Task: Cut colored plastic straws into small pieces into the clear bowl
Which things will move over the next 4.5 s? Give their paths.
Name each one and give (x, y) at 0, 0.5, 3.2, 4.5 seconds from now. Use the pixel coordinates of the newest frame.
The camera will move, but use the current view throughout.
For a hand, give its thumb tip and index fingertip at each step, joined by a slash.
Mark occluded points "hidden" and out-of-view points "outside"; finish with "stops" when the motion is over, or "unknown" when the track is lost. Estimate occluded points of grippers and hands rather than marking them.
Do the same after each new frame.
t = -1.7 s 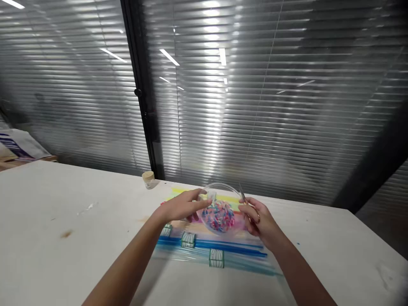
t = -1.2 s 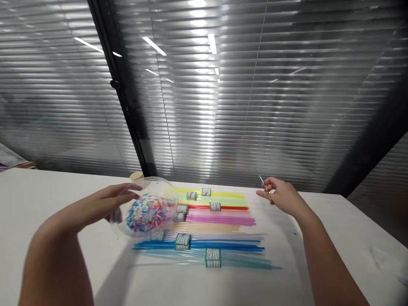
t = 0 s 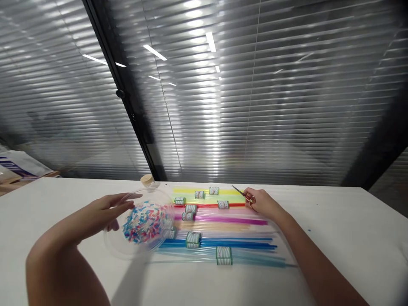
clear plastic bowl of straw pieces: (142, 223) (141, 223) (241, 243) (230, 228)
rose-gold scissors: (245, 196) (248, 212) (252, 223) (236, 252)
long clear straw: (284, 241) (298, 264) hidden (123, 253)
left hand: (140, 203)/(142, 197) (139, 202)/(138, 196) (216, 245)/(217, 248) (187, 239)/(191, 250)
right hand: (250, 205)/(243, 199) (258, 223)/(251, 217) (235, 231)/(242, 218) (218, 247)/(220, 260)

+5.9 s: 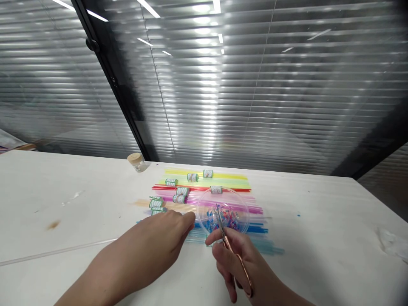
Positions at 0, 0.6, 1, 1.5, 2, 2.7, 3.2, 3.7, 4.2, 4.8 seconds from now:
rose-gold scissors: (229, 247) (228, 243) (228, 244) (226, 243) (226, 245) hidden hidden (225, 240) (225, 239) (226, 242)
long clear straw: (102, 242) (104, 241) (105, 240) (108, 240) (116, 240) (135, 242) (141, 240) (141, 239) (138, 235) (136, 237)

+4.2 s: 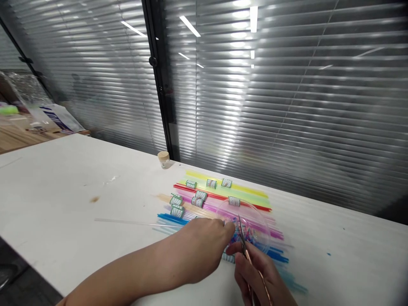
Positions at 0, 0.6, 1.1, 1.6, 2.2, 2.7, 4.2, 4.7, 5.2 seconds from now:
long clear straw: (168, 225) (166, 227) (167, 229) (165, 233) (170, 223) (173, 222) (175, 223) (175, 223) (178, 225)
left hand: (216, 243)/(225, 249) (215, 242)/(226, 248) (224, 246)/(229, 253) (224, 244)/(230, 251) (204, 229)/(214, 238) (206, 233)/(218, 241) (210, 237)/(221, 244) (209, 234)/(220, 241) (220, 241)/(226, 249)
right hand: (235, 250)/(225, 259) (233, 248)/(225, 257) (235, 253)/(224, 261) (233, 249)/(223, 260) (239, 239)/(230, 252) (240, 241)/(230, 253) (236, 245)/(228, 257) (238, 244)/(228, 257) (234, 248)/(226, 260)

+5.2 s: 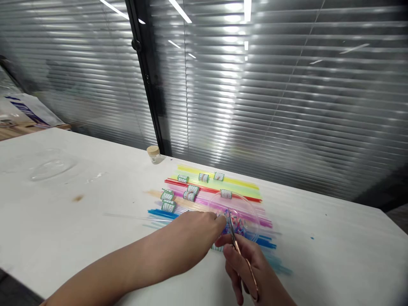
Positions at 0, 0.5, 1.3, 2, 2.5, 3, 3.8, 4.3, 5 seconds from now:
rose-gold scissors: (238, 248) (242, 243) (244, 245) (242, 243) (240, 249) (239, 246) (244, 241) (261, 229) (247, 242)
long clear straw: (168, 221) (171, 212) (169, 219) (170, 222) (169, 223) (170, 227) (177, 229) (179, 224) (182, 216)
left hand: (210, 234)/(217, 241) (192, 220)/(203, 228) (194, 222)/(199, 232) (194, 224)/(203, 236) (195, 225)/(203, 236) (196, 227)/(207, 237) (207, 234)/(211, 248) unknown
right hand: (223, 240)/(216, 252) (227, 233)/(221, 246) (230, 233)/(223, 246) (227, 236)/(221, 248) (226, 239)/(217, 249) (224, 236)/(218, 249) (226, 231)/(225, 245) (240, 217)/(246, 233) (228, 236)/(234, 254)

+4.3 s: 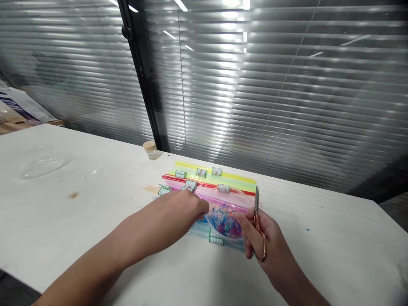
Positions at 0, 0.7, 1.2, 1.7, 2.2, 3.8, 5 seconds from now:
rose-gold scissors: (257, 222) (243, 235) (243, 233) (242, 233) (240, 236) (235, 242) (248, 230)
long clear straw: (174, 219) (177, 211) (177, 211) (177, 211) (181, 213) (183, 217) hidden
right hand: (236, 211)/(242, 227) (224, 229)/(230, 247) (226, 225)/(233, 245) (227, 224)/(225, 241) (221, 230)/(222, 246) (217, 237)/(215, 250) (232, 223)/(226, 228)

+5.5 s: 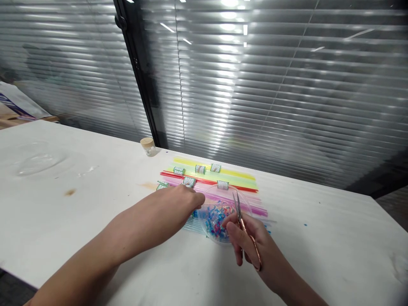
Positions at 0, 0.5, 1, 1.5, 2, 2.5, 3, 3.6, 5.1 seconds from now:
rose-gold scissors: (244, 226) (243, 229) (240, 231) (240, 233) (238, 233) (237, 239) (237, 238) (235, 241) (255, 223)
left hand: (182, 206)/(187, 219) (180, 204)/(185, 217) (184, 206)/(187, 220) (183, 208)/(186, 220) (186, 211)/(191, 224) (186, 211)/(192, 223) (187, 211)/(192, 224) (189, 214)/(197, 226) (189, 208)/(192, 220)
right hand: (226, 220)/(227, 231) (227, 221)/(226, 238) (222, 224)/(222, 241) (225, 226)/(219, 239) (221, 227)/(218, 241) (220, 230)/(215, 244) (220, 229)/(214, 242) (219, 232)/(215, 248) (239, 210)/(241, 230)

